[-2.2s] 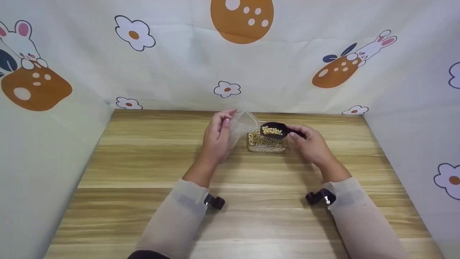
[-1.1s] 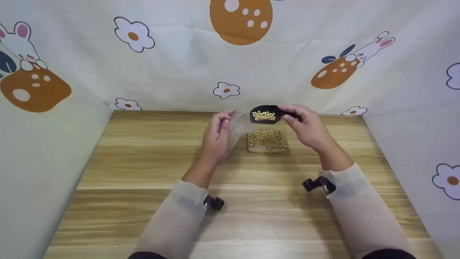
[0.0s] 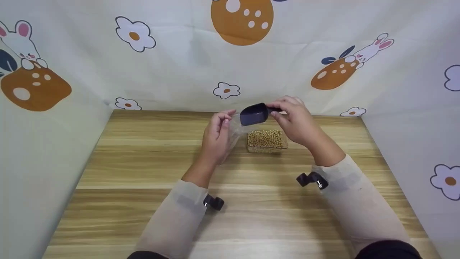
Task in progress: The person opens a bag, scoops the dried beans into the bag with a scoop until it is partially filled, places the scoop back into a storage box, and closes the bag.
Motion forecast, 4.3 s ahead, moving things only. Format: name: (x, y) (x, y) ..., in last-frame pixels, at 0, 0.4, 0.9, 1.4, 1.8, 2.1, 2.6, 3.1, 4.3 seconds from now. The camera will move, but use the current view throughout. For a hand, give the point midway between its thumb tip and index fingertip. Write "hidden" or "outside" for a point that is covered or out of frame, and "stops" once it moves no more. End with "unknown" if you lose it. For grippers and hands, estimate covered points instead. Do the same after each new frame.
black plastic scoop: (257, 114) (267, 113) (283, 116) (281, 125) (277, 131) (274, 133) (265, 136) (265, 135) (279, 129)
right hand: (266, 112) (277, 112) (292, 116) (288, 124) (283, 129) (280, 131) (270, 136) (269, 136) (288, 131)

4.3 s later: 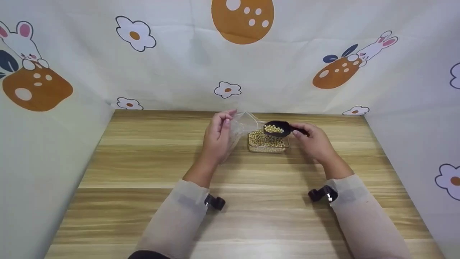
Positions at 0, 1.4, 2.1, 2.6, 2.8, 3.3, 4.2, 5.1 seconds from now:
black plastic scoop: (280, 129) (267, 113) (258, 112) (268, 111) (278, 112) (285, 127) (279, 138) (271, 138)
right hand: (289, 131) (277, 113) (267, 110) (279, 109) (289, 111) (294, 126) (284, 136) (275, 140)

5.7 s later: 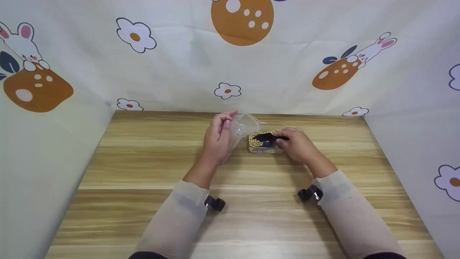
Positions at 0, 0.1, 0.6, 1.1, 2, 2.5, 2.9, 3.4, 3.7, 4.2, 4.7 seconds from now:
black plastic scoop: (268, 139) (269, 139) (274, 136) (281, 134) (275, 118) (263, 116) (256, 115) (261, 113) (272, 113) (277, 119) (269, 134)
right hand: (272, 140) (274, 140) (282, 138) (290, 135) (286, 118) (272, 114) (267, 112) (272, 111) (284, 113) (287, 121) (277, 133)

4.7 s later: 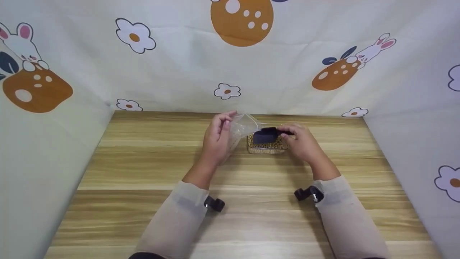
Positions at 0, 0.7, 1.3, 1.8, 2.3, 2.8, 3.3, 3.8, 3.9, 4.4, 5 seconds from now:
clear plastic zip bag: (237, 133) (237, 134) (237, 133) (237, 131) (232, 131) (226, 134) (223, 135) (223, 135) (223, 135) (223, 136) (222, 139)
left hand: (228, 123) (227, 124) (227, 123) (227, 122) (224, 124) (222, 119) (218, 116) (213, 109) (214, 108) (217, 103) (208, 109)
right hand: (277, 133) (275, 135) (271, 129) (250, 131) (234, 125) (223, 132) (221, 132) (224, 132) (223, 132) (224, 131) (235, 127)

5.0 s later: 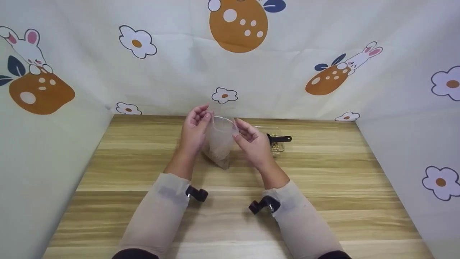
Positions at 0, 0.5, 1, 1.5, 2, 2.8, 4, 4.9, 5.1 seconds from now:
clear plastic zip bag: (220, 141) (221, 143) (222, 142) (226, 142) (226, 143) (227, 143) (227, 145) stops
left hand: (206, 112) (206, 120) (202, 123) (206, 126) (206, 126) (210, 126) (214, 128) (220, 132) (221, 132)
right hand: (232, 130) (234, 129) (239, 129) (241, 128) (242, 128) (240, 128) (236, 130) (232, 133) (231, 133)

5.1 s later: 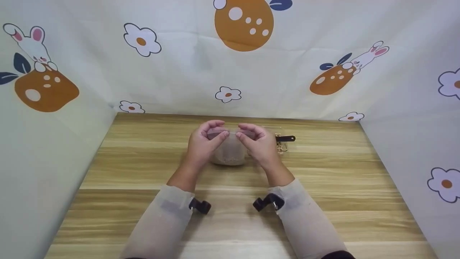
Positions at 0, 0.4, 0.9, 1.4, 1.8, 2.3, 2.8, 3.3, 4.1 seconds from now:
clear plastic zip bag: (231, 147) (231, 148) (231, 149) (230, 146) (231, 144) (228, 144) (228, 143) (228, 143) (226, 135)
left hand: (224, 131) (227, 132) (227, 132) (219, 128) (213, 127) (206, 126) (205, 125) (205, 123) (196, 119)
right hand: (235, 132) (232, 133) (232, 134) (239, 131) (246, 129) (246, 129) (247, 127) (247, 126) (256, 121)

